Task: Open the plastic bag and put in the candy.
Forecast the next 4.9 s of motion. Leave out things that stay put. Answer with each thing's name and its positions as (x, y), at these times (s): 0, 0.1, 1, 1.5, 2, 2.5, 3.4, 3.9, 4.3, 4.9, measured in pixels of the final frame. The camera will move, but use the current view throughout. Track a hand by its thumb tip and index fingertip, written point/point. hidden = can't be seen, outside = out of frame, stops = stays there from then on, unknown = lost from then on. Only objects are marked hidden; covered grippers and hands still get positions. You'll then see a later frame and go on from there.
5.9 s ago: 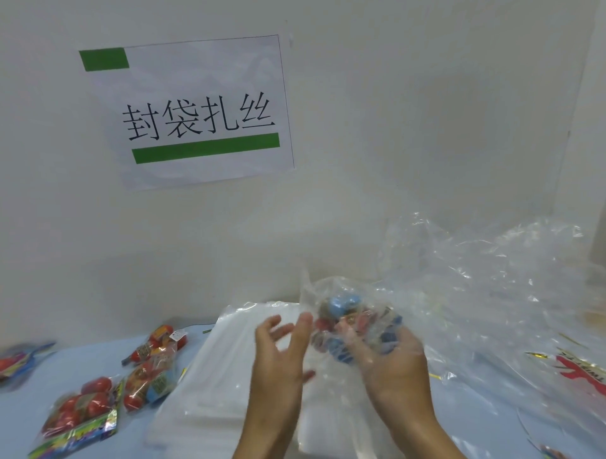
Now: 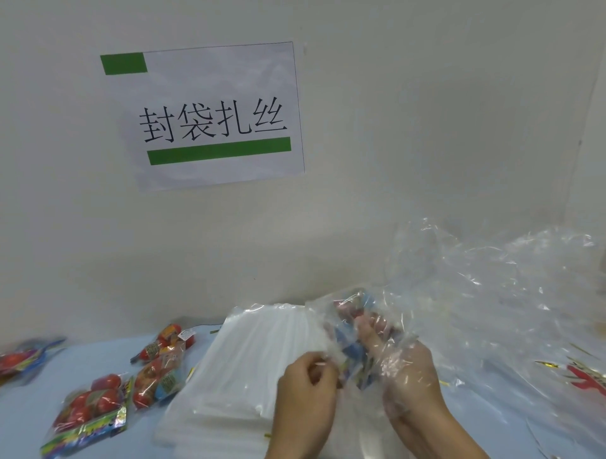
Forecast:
clear plastic bag: hidden hidden (332, 342) (334, 344) (323, 330) (336, 332) (372, 417) stops
blue and red candy packs: hidden hidden (336, 354) (324, 369) (317, 352) (325, 345) (369, 414) stops
orange, red and blue candy pack: (156, 379) (156, 379) (156, 379) (156, 379) (156, 379) (156, 379) (169, 373) (172, 367) (165, 345) (343, 321)

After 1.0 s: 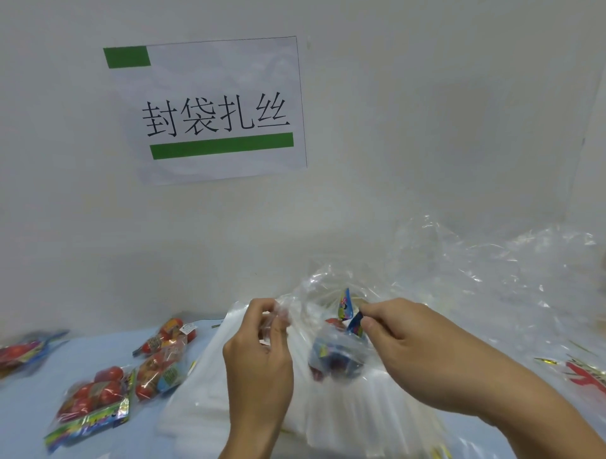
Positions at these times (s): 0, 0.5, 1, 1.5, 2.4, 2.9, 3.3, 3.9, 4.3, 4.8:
clear plastic bag: (333, 336) (334, 339) (324, 324) (337, 327) (372, 411) stops
blue and red candy packs: (337, 348) (325, 363) (318, 346) (325, 340) (369, 408) stops
orange, red and blue candy pack: (159, 373) (159, 373) (159, 373) (159, 373) (171, 366) (174, 359) (167, 337) (344, 315) (337, 324) (338, 323)
red candy pack: (91, 404) (91, 404) (91, 404) (91, 404) (91, 404) (91, 404) (91, 404) (91, 404) (152, 384) (266, 301)
left hand: (279, 309)/(288, 318) (266, 309)/(275, 321) (255, 298)/(265, 304) (283, 307)/(298, 306) (163, 355)/(168, 358) (187, 347)/(168, 325) (158, 333)/(173, 337) (154, 364)/(142, 344) (145, 402)/(139, 386) (263, 300)/(257, 304)
right hand: (358, 308)/(369, 343) (422, 336)/(408, 335) (365, 324)/(369, 337) (382, 329)/(372, 325) (400, 271)/(375, 239) (308, 334)/(279, 324) (300, 341)/(278, 331) (344, 309)/(340, 314) (332, 319)/(333, 322) (329, 310)/(321, 315)

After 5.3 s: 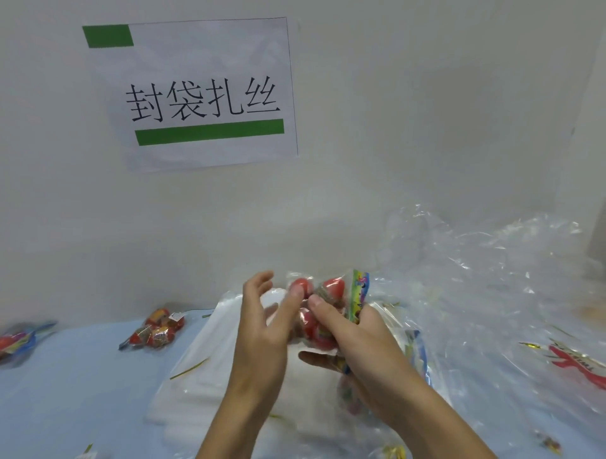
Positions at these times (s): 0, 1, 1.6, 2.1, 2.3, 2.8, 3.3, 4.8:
clear plastic bag: (358, 399) (358, 399) (351, 353) (420, 407) (415, 371) (308, 379) (378, 295) (374, 331)
blue and red candy packs: (352, 396) (352, 396) (388, 402) (426, 409) (412, 404) (306, 397) hidden (394, 350)
orange, red and blue candy pack: (343, 336) outside (526, 336) hidden hidden hidden hidden hidden
red candy pack: (324, 308) (605, 297) (485, 318) (444, 332) (430, 310) (331, 367) (385, 288) (362, 331)
left hand: (311, 284)/(288, 273) (473, 359)/(452, 304) (428, 340)/(462, 281) (417, 306)/(448, 275) (413, 282)/(374, 270) (435, 298)/(439, 299) (382, 305)/(384, 295) (316, 276)/(331, 285)
right hand: (308, 300)/(301, 302) (552, 286)/(569, 306) (448, 299)/(454, 333) (396, 321)/(417, 347) (402, 304)/(414, 325) (383, 359)/(362, 363) (386, 317)/(377, 298) (397, 256)/(389, 265)

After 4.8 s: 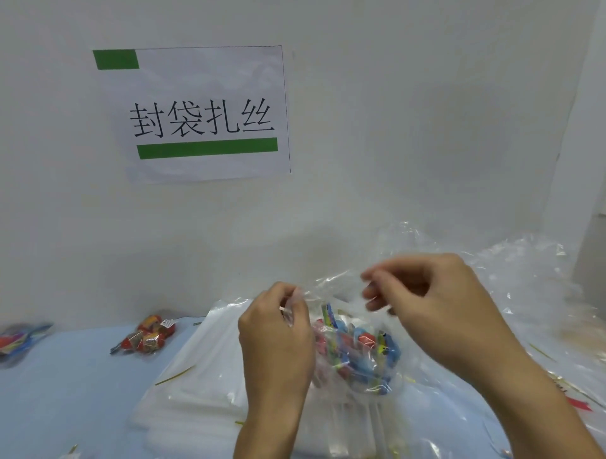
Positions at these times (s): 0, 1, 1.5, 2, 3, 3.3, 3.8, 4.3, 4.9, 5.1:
clear plastic bag: (352, 345) (341, 357) (354, 359) (340, 358) (348, 348) (343, 344) (342, 339) (340, 344) (345, 350) (352, 360)
blue and red candy packs: (369, 364) (368, 373) (388, 388) (375, 375) (376, 368) (374, 369) (373, 370) (371, 370) (374, 379) (376, 388)
red candy pack: (329, 345) (311, 363) (322, 382) (309, 375) (318, 375) (315, 376) (310, 374) (306, 381) (318, 395) hidden
left hand: (296, 290)/(309, 300) (283, 289)/(276, 262) (359, 338)/(311, 275) (326, 298)/(312, 292) (323, 275)/(319, 259) (335, 323)/(297, 276) (335, 299)/(306, 271) (291, 256)/(300, 247) (327, 416)/(321, 314) (400, 359)/(363, 299)
right hand: (369, 275)/(360, 283) (417, 285)/(399, 275) (398, 287)/(387, 277) (390, 305)/(384, 283) (415, 264)/(417, 247) (405, 319)/(402, 295) (380, 320)/(385, 327) (378, 320)/(392, 333) (381, 315)/(393, 330) (354, 328)/(370, 336)

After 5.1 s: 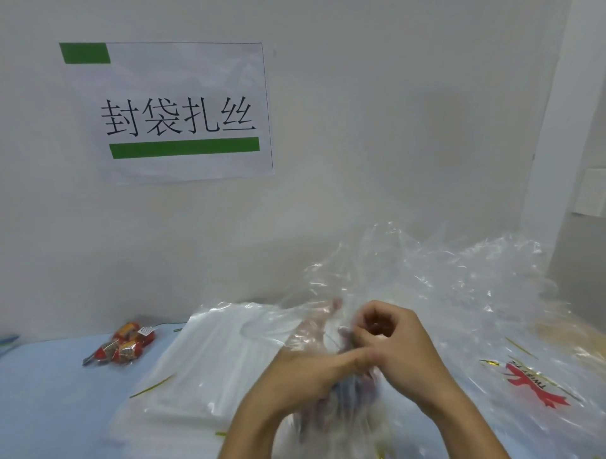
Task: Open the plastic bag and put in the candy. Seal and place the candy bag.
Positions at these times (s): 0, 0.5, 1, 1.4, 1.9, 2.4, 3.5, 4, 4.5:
clear plastic bag: (336, 364) (301, 363) (329, 367) (336, 369) (356, 350) (342, 368) (353, 369) (305, 406) (319, 380)
left hand: (383, 362)/(346, 301) (311, 299)/(314, 309) (372, 335)/(352, 280) (364, 335)/(370, 293) (364, 319)/(328, 273) (341, 309)/(368, 334) (355, 320)/(359, 315) (294, 304)/(303, 338) (319, 319)/(319, 316)
right hand: (337, 331)/(354, 339) (311, 339)/(321, 296) (295, 388)/(288, 342) (293, 365)/(286, 365) (373, 313)/(353, 295) (350, 320)/(342, 327) (340, 316)/(319, 317) (291, 334)/(285, 364) (314, 333)/(295, 335)

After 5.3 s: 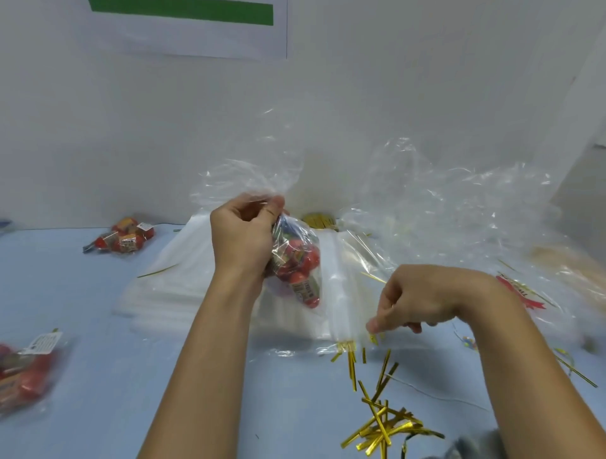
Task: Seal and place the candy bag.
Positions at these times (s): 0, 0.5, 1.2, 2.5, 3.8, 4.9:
clear plastic bag: (287, 241) (291, 246) (312, 261) (334, 266) (343, 281) (361, 279)
gold twist tie: hidden (366, 367) (360, 216) (342, 227) (343, 244) (355, 229)
left hand: (282, 197)/(281, 201) (288, 202)/(286, 203) (315, 211)/(316, 211) (338, 222)/(344, 223) (360, 235)/(356, 232) (349, 229)/(350, 227)
right hand: (361, 328)/(387, 332) (350, 388)/(373, 359) (381, 210)/(378, 212) (342, 232)/(339, 226) (339, 243)/(334, 235) (357, 229)/(350, 235)

